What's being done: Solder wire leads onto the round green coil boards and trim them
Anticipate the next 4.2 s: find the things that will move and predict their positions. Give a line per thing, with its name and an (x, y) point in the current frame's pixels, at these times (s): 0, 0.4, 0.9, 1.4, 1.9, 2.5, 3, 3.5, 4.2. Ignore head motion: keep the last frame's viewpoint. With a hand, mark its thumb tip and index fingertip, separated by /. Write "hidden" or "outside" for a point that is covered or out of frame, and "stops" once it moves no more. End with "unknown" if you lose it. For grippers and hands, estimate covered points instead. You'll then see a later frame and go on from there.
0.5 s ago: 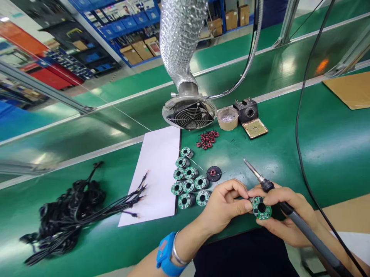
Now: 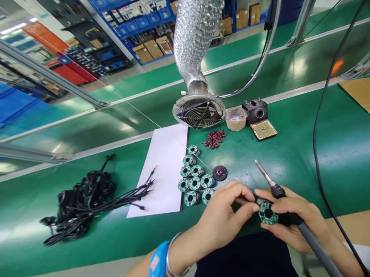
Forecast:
soldering iron: (292, 214) (279, 202) (288, 205) (286, 206) (308, 211) (307, 193) (304, 191) (303, 189) (303, 184)
solder wire strand: (199, 160) (199, 160) (213, 159) (212, 155) (212, 159) stops
round green coil board: (268, 213) (264, 191) (259, 188) (256, 185) stops
left hand: (256, 205)/(251, 200) (227, 173)/(226, 179) (237, 190)/(244, 187) (242, 188)/(248, 187) (242, 188)/(247, 183) (241, 188)/(245, 183) (243, 187)/(247, 182) (244, 189)/(249, 183) (245, 189)/(249, 184)
right hand: (268, 219)/(271, 211) (256, 204)/(265, 182) (262, 200)/(270, 192) (263, 198)/(269, 188) (287, 203)/(276, 181) (292, 194)/(280, 187) (293, 191)/(278, 186) (293, 191)/(279, 187) (292, 188)/(276, 186)

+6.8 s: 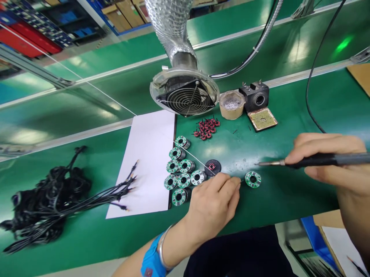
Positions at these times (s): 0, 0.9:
soldering iron: (315, 160) (294, 115)
solder wire strand: (194, 157) (177, 157)
left hand: (235, 186)/(239, 182) (266, 200)/(241, 163)
right hand: (302, 165)/(291, 163) (272, 110)/(275, 101)

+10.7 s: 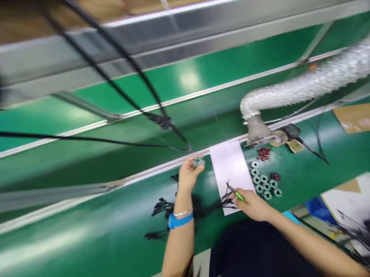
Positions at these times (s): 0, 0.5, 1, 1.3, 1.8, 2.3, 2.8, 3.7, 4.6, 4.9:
round green coil board: (198, 162) (99, 177) stops
round green coil board: (278, 192) (282, 193) (244, 187) (213, 179) (204, 173) (202, 162) (200, 150) (191, 173) (217, 163) (223, 176)
green-handled cutters: (237, 193) (287, 197) (262, 187) (236, 172) (226, 168) (219, 160) (212, 149) (222, 141) (250, 171) (244, 173)
left hand: (204, 166)/(198, 158) (195, 149)/(185, 145) (245, 194)/(241, 179) (209, 182)/(214, 170) (203, 178)/(206, 167) (201, 165)/(203, 158) (200, 150)/(200, 149) (189, 177)/(197, 164) (223, 173)/(217, 158) (229, 187)/(226, 169)
right hand: (238, 200)/(236, 200) (278, 197)/(284, 193) (249, 193)/(254, 188) (236, 175)/(234, 170) (227, 170)/(227, 166) (220, 162)/(221, 159) (212, 151)/(216, 149) (215, 135)/(217, 130) (251, 176)/(246, 170) (253, 173)/(244, 167)

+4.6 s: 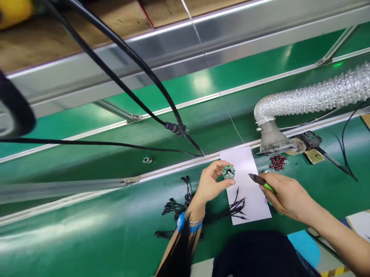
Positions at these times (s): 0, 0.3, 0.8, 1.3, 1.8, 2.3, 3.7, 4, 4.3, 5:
round green coil board: (228, 172) (235, 189) (239, 197) (240, 198) (239, 198) (238, 198) (193, 148) stops
round green coil board: hidden hidden hidden hidden hidden hidden (286, 209) (269, 210) (252, 210) (246, 212)
green-handled cutters: (263, 183) (257, 185) (258, 190) (259, 191) (259, 190) (262, 186) (318, 211) (304, 226) (287, 206) (274, 211)
left hand: (233, 183)/(227, 166) (240, 200)/(237, 179) (244, 207)/(239, 184) (244, 208)/(240, 185) (242, 208)/(239, 184) (242, 210)/(238, 185) (284, 216)/(280, 198) (283, 225)/(271, 192) (263, 222)/(251, 201) (257, 223)/(243, 202)
right hand: (264, 188)/(258, 181) (266, 186)/(257, 178) (269, 190)/(257, 182) (273, 191)/(263, 188) (270, 193)/(256, 182) (273, 188)/(261, 179) (294, 206)/(304, 209) (282, 223)/(288, 218) (287, 210)/(283, 205) (280, 215)/(272, 205)

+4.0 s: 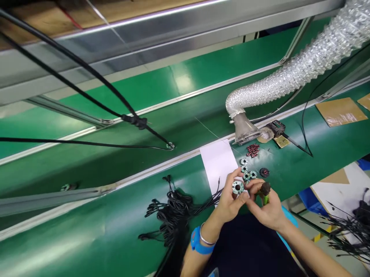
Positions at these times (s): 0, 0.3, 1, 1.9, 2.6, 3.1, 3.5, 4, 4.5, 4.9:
round green coil board: (238, 187) (220, 188) (213, 189) (214, 187) (214, 187) (216, 188) (215, 186) (214, 183) (211, 181) (199, 164)
green-handled cutters: (265, 194) (251, 180) (240, 186) (238, 187) (238, 187) (236, 185) (236, 184) (233, 181) (231, 179) (216, 145)
left hand: (247, 196)/(240, 172) (229, 196)/(220, 181) (224, 197)/(209, 181) (208, 190)/(220, 177) (223, 194)/(204, 191) (224, 192)/(206, 190) (225, 192)/(206, 188) (223, 189)/(205, 184) (219, 185)/(202, 181) (209, 169)/(193, 166)
right hand: (249, 196)/(254, 191) (251, 184)/(248, 181) (245, 188)/(238, 182) (247, 183)/(237, 180) (245, 188)/(238, 184) (244, 186)/(239, 185) (243, 185)/(237, 182) (242, 182)/(237, 182) (241, 178)/(235, 178) (218, 149)/(220, 147)

